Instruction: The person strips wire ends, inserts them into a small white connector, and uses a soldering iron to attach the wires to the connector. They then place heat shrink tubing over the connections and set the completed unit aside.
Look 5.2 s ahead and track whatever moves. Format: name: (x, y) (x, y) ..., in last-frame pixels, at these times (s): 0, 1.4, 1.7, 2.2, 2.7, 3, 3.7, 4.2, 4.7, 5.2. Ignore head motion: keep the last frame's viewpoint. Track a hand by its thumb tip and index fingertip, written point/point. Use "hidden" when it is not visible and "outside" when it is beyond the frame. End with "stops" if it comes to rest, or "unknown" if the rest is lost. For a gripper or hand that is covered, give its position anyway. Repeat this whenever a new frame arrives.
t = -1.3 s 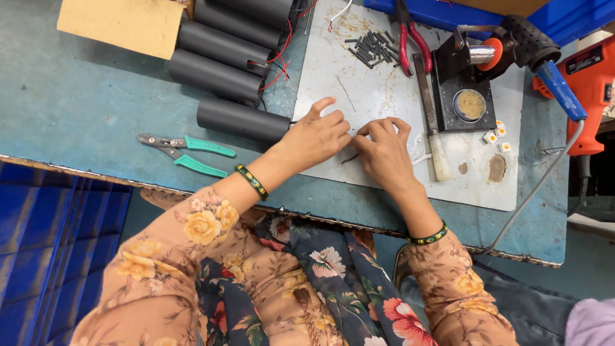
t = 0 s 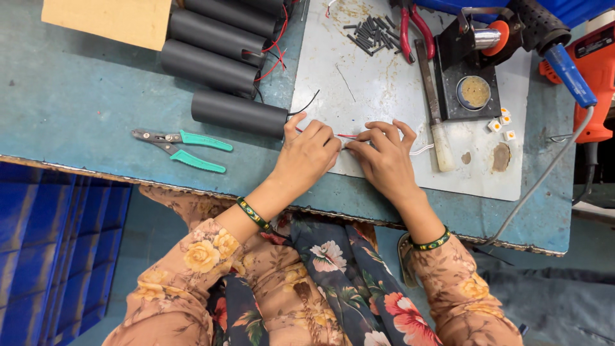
black cylindrical housing with wires: (240, 113) (240, 111) (243, 112) (237, 110) (242, 123) (242, 121) (242, 122) (235, 118) (228, 117) (231, 108)
blue soldering iron: (561, 64) (561, 64) (561, 64) (561, 64) (567, 74) (576, 75) (508, 140) (442, 140) stops
left hand: (335, 150)/(333, 148) (323, 158)/(320, 157) (314, 142)/(316, 137) (313, 115)/(311, 111) (320, 132)/(321, 128) (317, 131)/(317, 128) (307, 141)/(318, 135) (303, 154)/(308, 144) (294, 163)/(291, 156) (303, 152)/(305, 140)
right hand: (356, 153)/(351, 146) (369, 152)/(369, 143) (393, 150)/(399, 140) (459, 142)/(470, 133) (568, 77)/(586, 73) (582, 74)/(581, 70) (527, 151)/(519, 142) (459, 146)/(458, 140) (464, 144)/(460, 136) (467, 153)/(455, 135)

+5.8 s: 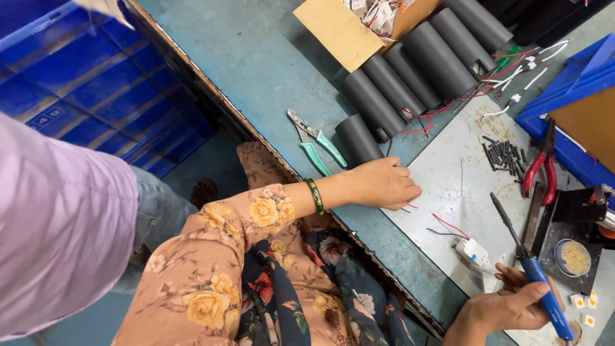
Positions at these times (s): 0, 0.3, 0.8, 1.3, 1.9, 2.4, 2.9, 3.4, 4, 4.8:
black cylindrical housing with wires: (364, 150) (356, 163) (366, 172) (370, 177) (369, 178) (370, 180) (366, 178) stops
small white connector module with wires: (473, 253) (473, 253) (473, 253) (472, 266) (468, 269) (460, 266) (454, 267) stops
blue soldering iron: (531, 267) (521, 276) (529, 279) (517, 273) (508, 270) (512, 279) (520, 284) (499, 277) (490, 274) (485, 267)
left hand: (404, 205)/(404, 194) (406, 216)/(407, 208) (406, 221)/(404, 214) (417, 221)/(417, 215) (415, 221)/(414, 216) (416, 222)/(417, 221) (412, 220)/(413, 218) (415, 218)/(414, 217) (415, 216)/(413, 217) (409, 214)/(411, 217)
right hand: (542, 290)/(538, 282) (537, 295)/(532, 289) (537, 299)/(536, 290) (524, 290)/(522, 285) (511, 285)/(513, 282) (527, 299)/(518, 290) (537, 310)/(530, 299) (504, 302)/(507, 294) (490, 295)/(496, 289) (474, 283)/(486, 280)

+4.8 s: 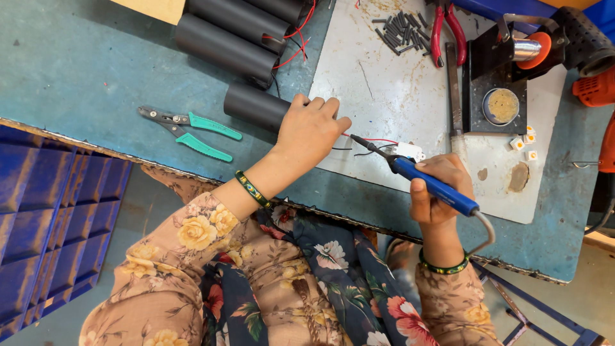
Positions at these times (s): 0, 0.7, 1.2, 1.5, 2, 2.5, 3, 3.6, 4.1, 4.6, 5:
blue soldering iron: (407, 169) (421, 165) (427, 141) (426, 142) (421, 138) (461, 143) (477, 155) (483, 174) (467, 174) (442, 184) (439, 187)
left hand: (333, 128)/(338, 129) (333, 128)/(337, 130) (335, 128)/(336, 129) (333, 128)/(336, 129) (333, 129)/(336, 130) (332, 129)/(334, 129) (347, 137)/(343, 131) (351, 127)/(352, 112) (336, 158)/(344, 152) stops
right hand: (413, 179)/(427, 168) (433, 176)/(445, 163) (434, 152)/(446, 144) (432, 152)/(444, 143) (426, 148)/(438, 139) (492, 156)/(470, 148) (514, 169)/(486, 166) (523, 189)/(498, 179) (506, 187)/(487, 175) (470, 195)/(465, 184) (466, 200)/(464, 189)

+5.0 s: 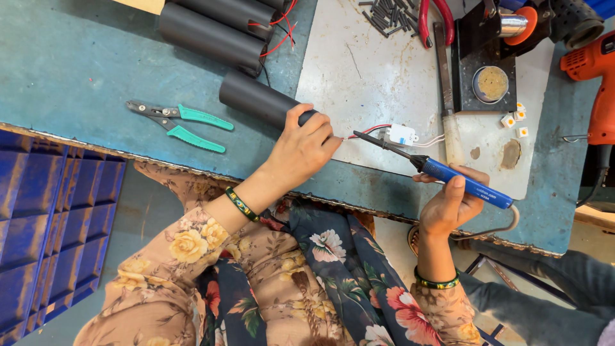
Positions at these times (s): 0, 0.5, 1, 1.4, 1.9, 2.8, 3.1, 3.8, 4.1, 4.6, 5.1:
black cylindrical housing with wires: (263, 102) (259, 98) (247, 98) (246, 96) (248, 98) (248, 94) (248, 94) (251, 111) (254, 119) (248, 112) (244, 108)
small white connector module with wires: (403, 135) (401, 133) (386, 123) (383, 129) (383, 126) (381, 123) (381, 124) (383, 122) (381, 121) (383, 122) (385, 137)
blue soldering iron: (433, 168) (438, 169) (443, 163) (443, 151) (430, 105) (414, 94) (415, 95) (418, 94) (416, 94) (420, 98) (423, 112)
left hand: (331, 147)/(337, 141) (328, 134)/(330, 131) (329, 112)/(324, 110) (327, 107)/(326, 107) (330, 117)/(331, 107) (370, 125)/(364, 118) (347, 107)/(343, 96) (321, 139)/(321, 140) (325, 150)/(324, 150) (321, 133)/(323, 131) (319, 134)/(316, 135)
right hand: (461, 179)/(458, 169) (467, 181)/(464, 170) (474, 175)/(467, 164) (476, 166)/(466, 153) (459, 121)/(434, 115) (443, 110)/(417, 105) (445, 111)/(418, 106) (446, 112)/(424, 100) (445, 111)/(420, 102) (450, 115)/(428, 102) (453, 127)/(436, 112)

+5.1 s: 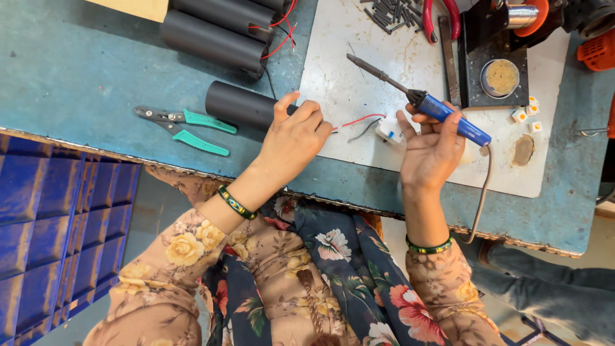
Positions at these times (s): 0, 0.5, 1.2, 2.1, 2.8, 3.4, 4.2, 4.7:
black cylindrical housing with wires: (251, 108) (252, 108) (262, 112) (262, 113) (262, 110) (260, 109) stops
blue soldering iron: (429, 105) (428, 113) (427, 112) (441, 156) (441, 154) (433, 154) (408, 154) (395, 156)
left hand: (324, 130)/(322, 132) (326, 134)/(328, 134) (332, 145)/(330, 147) (334, 139)/(332, 142) (330, 130)/(333, 126) stops
right hand: (460, 118)/(442, 104) (462, 125)/(443, 111) (462, 124)/(443, 111) (476, 169)/(469, 154) (475, 165)/(467, 154) (462, 165)/(461, 151) (423, 164)/(432, 150) (402, 165)/(413, 156)

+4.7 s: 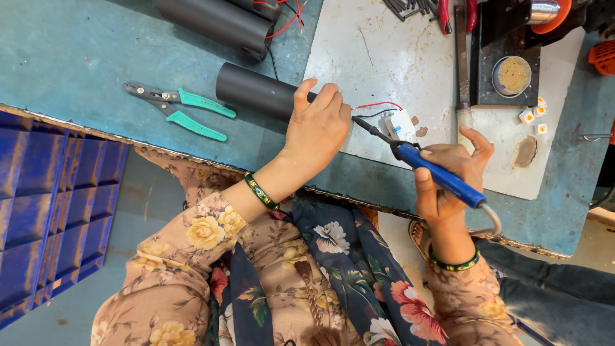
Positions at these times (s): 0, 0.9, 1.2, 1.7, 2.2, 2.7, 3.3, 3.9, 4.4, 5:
small white connector module with wires: (402, 125) (402, 125) (402, 125) (402, 125) (402, 125) (402, 125) (402, 125) (402, 125) (406, 121) (411, 115)
blue soldering iron: (411, 156) (413, 155) (408, 156) (400, 155) (407, 151) (432, 147) outside outside stops
left hand: (339, 118)/(338, 116) (339, 116)/(338, 115) (338, 116)/(338, 115) (338, 116)/(337, 115) (338, 115)/(337, 115) (339, 115)/(338, 115) (346, 119)/(344, 117) (344, 119)/(343, 119) (357, 124)/(353, 123) (360, 135)/(356, 132)
right hand: (418, 166)/(428, 157) (426, 166)/(436, 154) (421, 164)/(432, 153) (414, 162)/(426, 154) (429, 160)/(438, 147) (463, 162)/(472, 144) outside (601, 73)/(605, 67) (377, 126)/(375, 115) (375, 132)/(377, 126)

